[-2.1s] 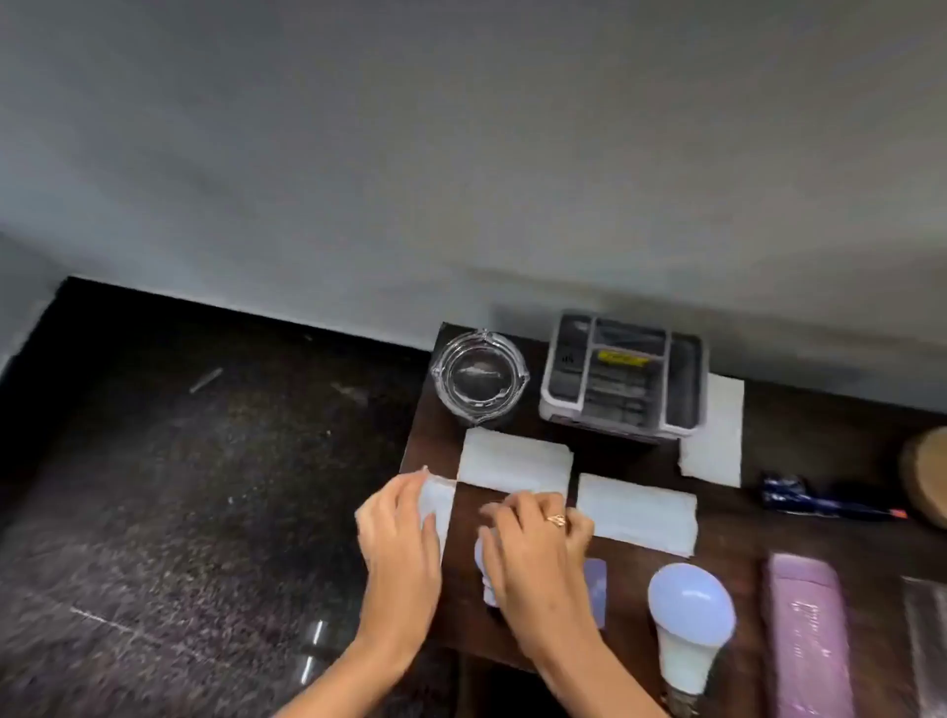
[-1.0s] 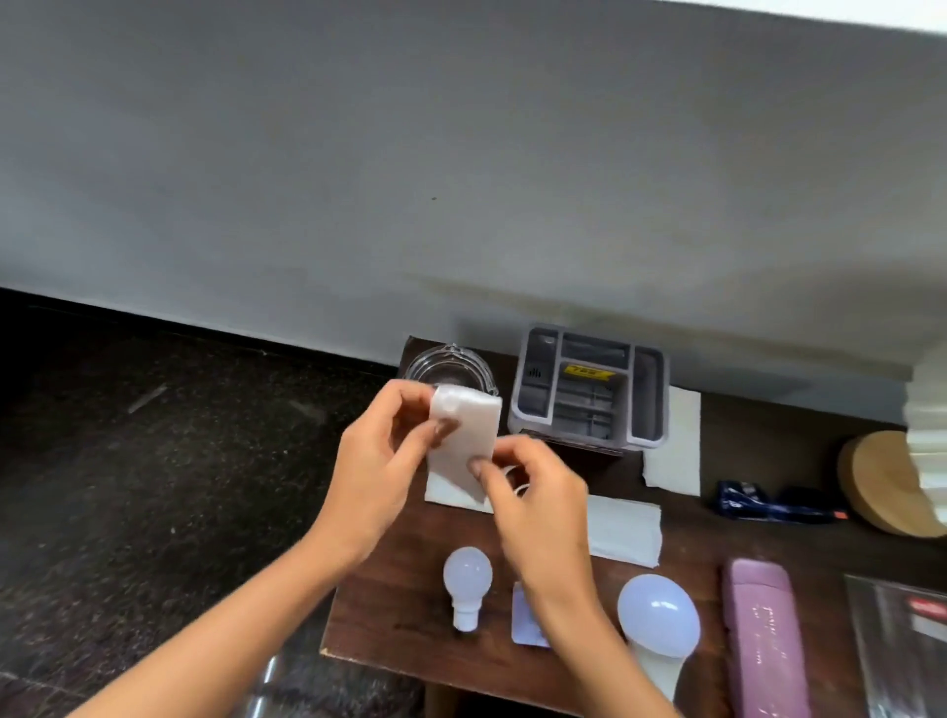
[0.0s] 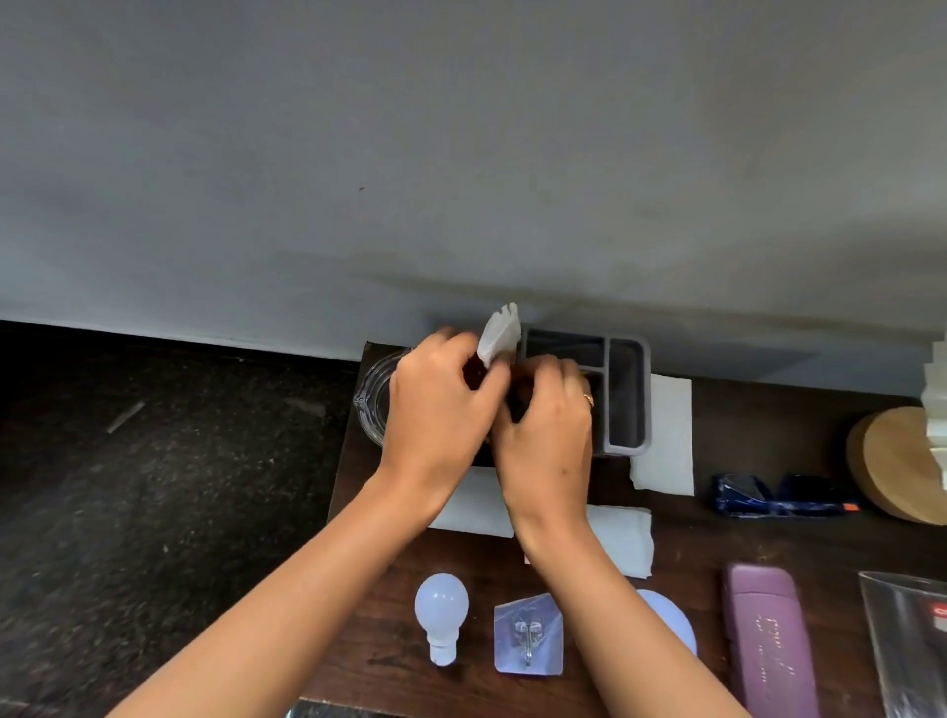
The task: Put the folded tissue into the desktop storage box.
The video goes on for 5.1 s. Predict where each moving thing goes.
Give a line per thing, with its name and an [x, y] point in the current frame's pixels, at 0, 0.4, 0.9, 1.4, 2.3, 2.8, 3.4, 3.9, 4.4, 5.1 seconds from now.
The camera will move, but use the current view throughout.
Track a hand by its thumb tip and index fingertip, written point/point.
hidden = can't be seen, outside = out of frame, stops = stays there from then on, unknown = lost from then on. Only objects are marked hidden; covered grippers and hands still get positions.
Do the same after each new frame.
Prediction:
folded white tissue: [500, 338] [508, 358] [501, 362] stops
folded white tissue: [476, 503] [476, 503] [448, 495] [438, 497] [584, 305] [577, 333] stops
folded white tissue: [613, 539] [613, 539] [613, 539] [613, 539] [613, 539] [613, 539] [570, 536] [569, 543] [618, 477] [572, 429]
left hand: [501, 347]/[491, 364] [512, 376]/[500, 347] [427, 494]/[395, 472] [423, 496]/[436, 487] [548, 303]/[555, 304] [551, 333]/[544, 325] [566, 521]/[563, 501] [552, 517]/[548, 485] [570, 455]/[572, 447] [533, 408]/[540, 398]
right hand: [500, 380]/[514, 373] [508, 410]/[520, 378] [488, 537]/[460, 493] [479, 529]/[461, 465] [604, 314]/[591, 297] [591, 341]/[593, 328] [590, 588]/[569, 552] [585, 552]/[579, 516] [625, 486]/[616, 474] [584, 420]/[580, 393]

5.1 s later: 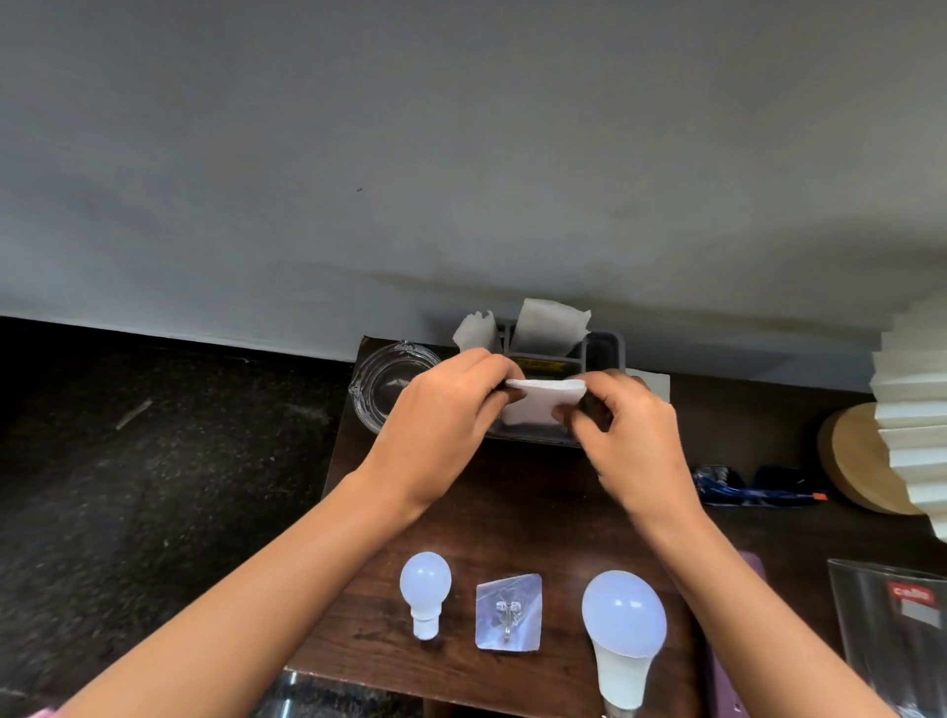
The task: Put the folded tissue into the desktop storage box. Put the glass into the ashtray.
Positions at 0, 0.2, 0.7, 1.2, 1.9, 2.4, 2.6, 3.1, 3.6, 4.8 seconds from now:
folded white tissue: [542, 403] [539, 405] [562, 393] [554, 392] stops
folded white tissue: [653, 385] [653, 385] [653, 385] [649, 379] [700, 343] [639, 345] [629, 362] [621, 364] [611, 381] [609, 367]
clear drinking glass: [892, 637] [892, 637] [892, 637] [892, 637] [892, 637] [892, 637] [892, 637] [892, 637] [892, 637] [918, 658]
left hand: [511, 389]/[518, 381] [510, 401]/[517, 389] [562, 381]/[544, 368] [646, 420]/[666, 384] [662, 322]/[671, 319] [611, 313]/[631, 308] [600, 328]/[621, 324] [599, 327]/[647, 299] [597, 341]/[617, 336] [934, 627]/[832, 543]
right hand: [560, 404]/[558, 380] [566, 405]/[560, 388] [691, 382]/[694, 358] [663, 414]/[680, 393] [688, 332]/[715, 311] [630, 363]/[648, 369] [618, 376]/[630, 379] [619, 382]/[627, 368] [622, 405]/[627, 387] [915, 648]/[934, 616]

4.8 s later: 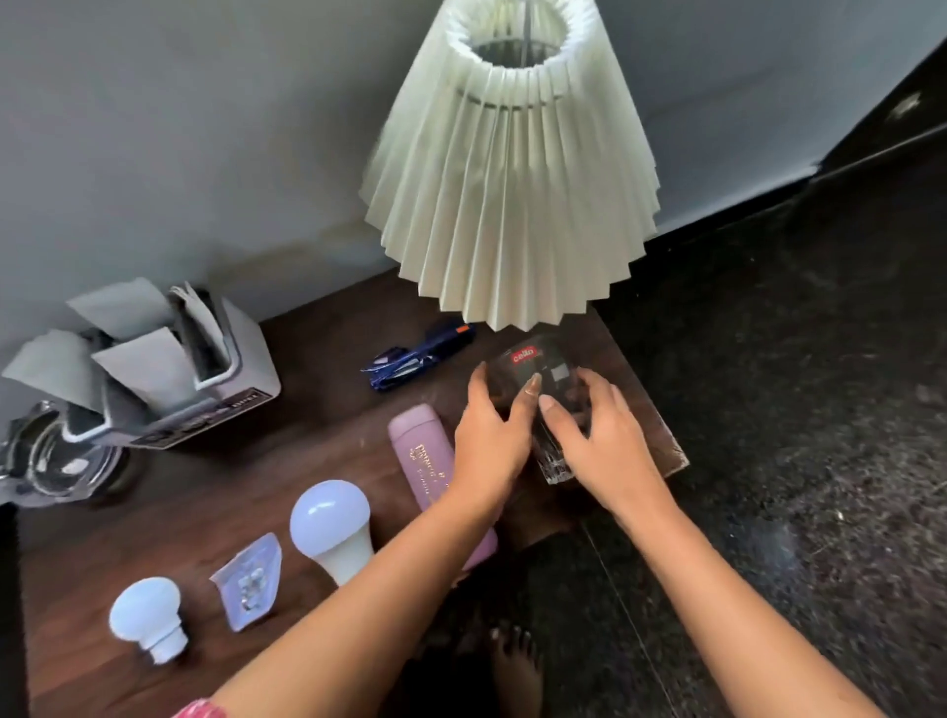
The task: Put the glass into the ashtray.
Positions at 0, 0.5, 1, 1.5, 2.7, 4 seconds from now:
clear drinking glass: [542, 407] [514, 428] [25, 508] outside outside outside
left hand: [542, 377]/[488, 359] [506, 394]/[461, 352] [9, 508]/outside outside outside [402, 630]/[376, 612]
right hand: [538, 401]/[568, 369] [510, 422]/[536, 369] [67, 543]/[81, 441] outside [31, 487]/outside [459, 638]/[461, 616]

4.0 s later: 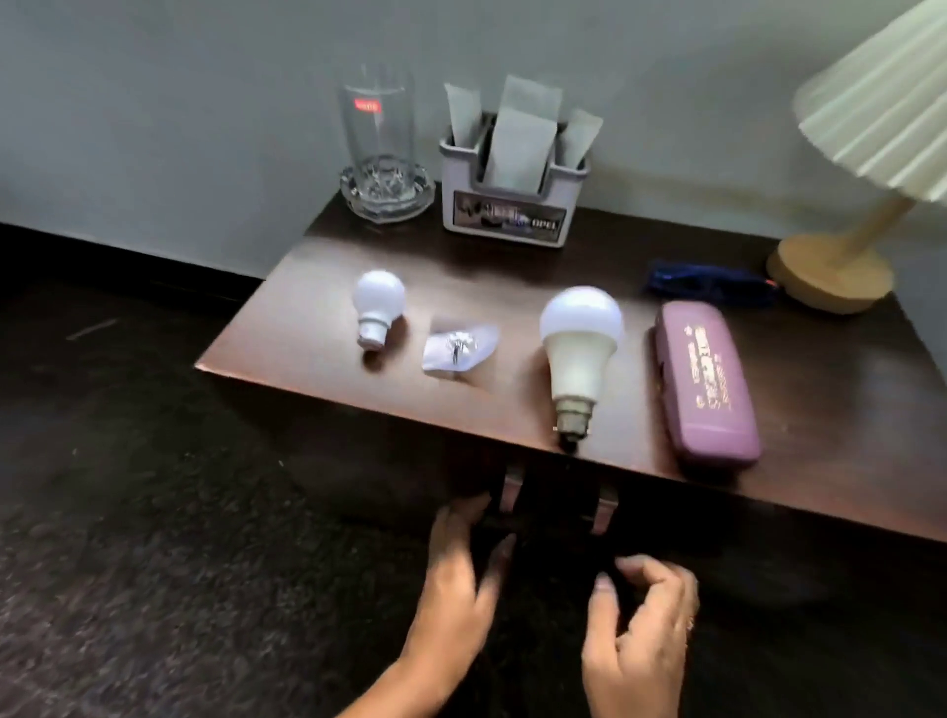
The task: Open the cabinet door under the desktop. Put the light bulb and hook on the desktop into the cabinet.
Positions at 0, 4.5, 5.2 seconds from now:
dark wooden cabinet door: [385, 466] [122, 649] [138, 580]
dark wooden cabinet door: [755, 555] outside outside
left hand: [506, 540]/[496, 497] outside [279, 372]/[282, 317]
right hand: [597, 572]/[607, 553] outside [619, 350]/[606, 296]

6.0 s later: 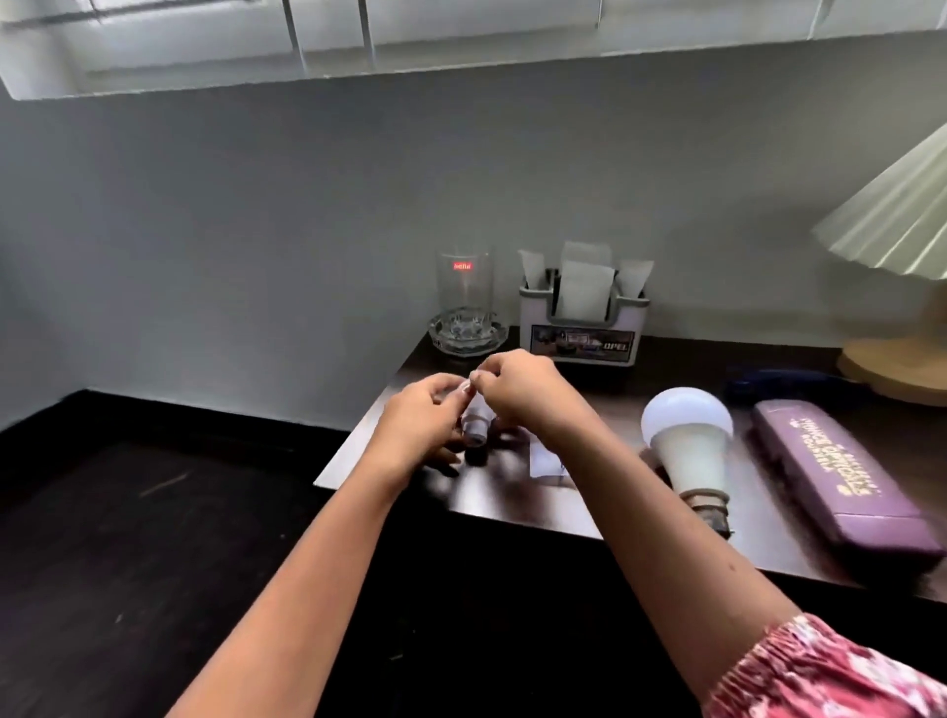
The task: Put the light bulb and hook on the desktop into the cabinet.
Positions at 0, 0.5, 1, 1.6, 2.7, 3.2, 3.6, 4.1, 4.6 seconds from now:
small white light bulb: [476, 415] [472, 557] [495, 573] [505, 545] stops
square adhesive hook: [546, 460] [546, 460] [546, 460] [546, 460] [546, 460] [559, 485] [579, 634] [574, 566] [575, 566]
left hand: [469, 383]/[477, 385] [480, 557]/[471, 499] [485, 565]/[485, 538] [478, 527]/[484, 536] [533, 422]/[508, 406] [538, 444]/[552, 442] [545, 598]/[546, 587] [574, 585]/[571, 573] [558, 587]/[556, 584]
right hand: [474, 369]/[473, 381] [455, 606]/[447, 491] [493, 592]/[498, 535] [504, 539]/[509, 530] [575, 490]/[554, 449] [568, 478]/[564, 485] [585, 653]/[578, 644] [587, 563]/[581, 553] [608, 598]/[599, 598]

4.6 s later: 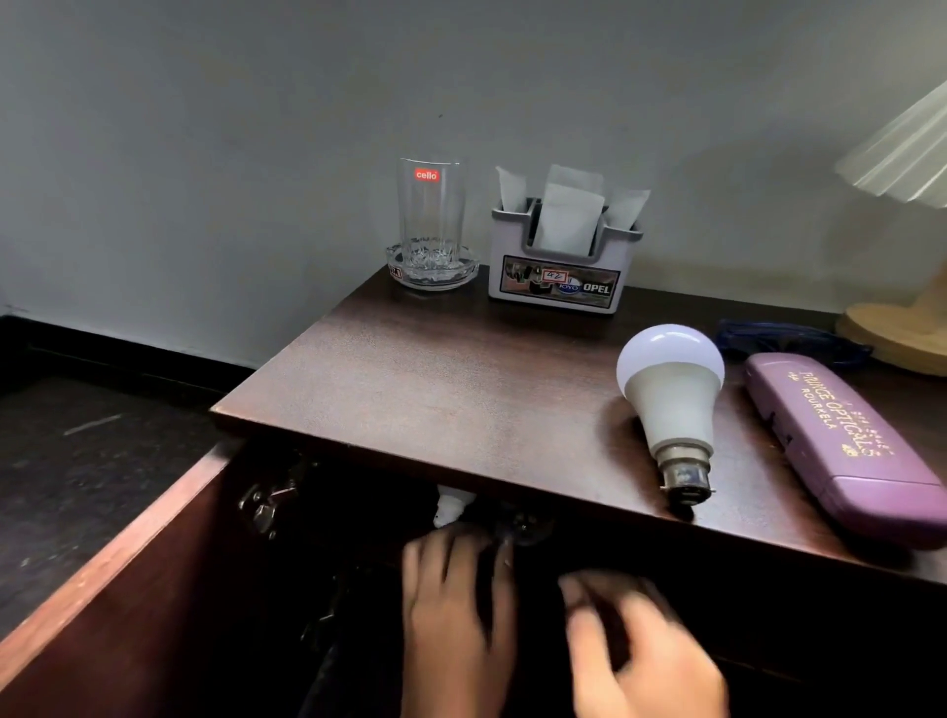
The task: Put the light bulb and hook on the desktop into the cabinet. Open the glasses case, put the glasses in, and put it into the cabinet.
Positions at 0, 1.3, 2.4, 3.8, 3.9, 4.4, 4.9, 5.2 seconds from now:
large white light bulb: [673, 404] [629, 586] [620, 528] hidden hidden hidden hidden hidden
purple glasses case: [845, 444] [845, 444] [845, 444] [690, 372] [684, 375] [677, 370] [720, 356] [693, 344]
left hand: [503, 549]/[502, 545] [626, 577]/[601, 544] [598, 512]/[590, 511] [712, 403]/[652, 342] [700, 405]/[648, 344] [688, 405]/[647, 341] [691, 395]/[658, 260] [673, 395]/[632, 266]
right hand: [559, 563]/[548, 563] [611, 625]/[659, 538] [613, 541]/[651, 520] [742, 389]/[720, 324] [729, 389]/[718, 336] [727, 352]/[711, 333] [786, 271]/[769, 275] [792, 334]/[763, 314]

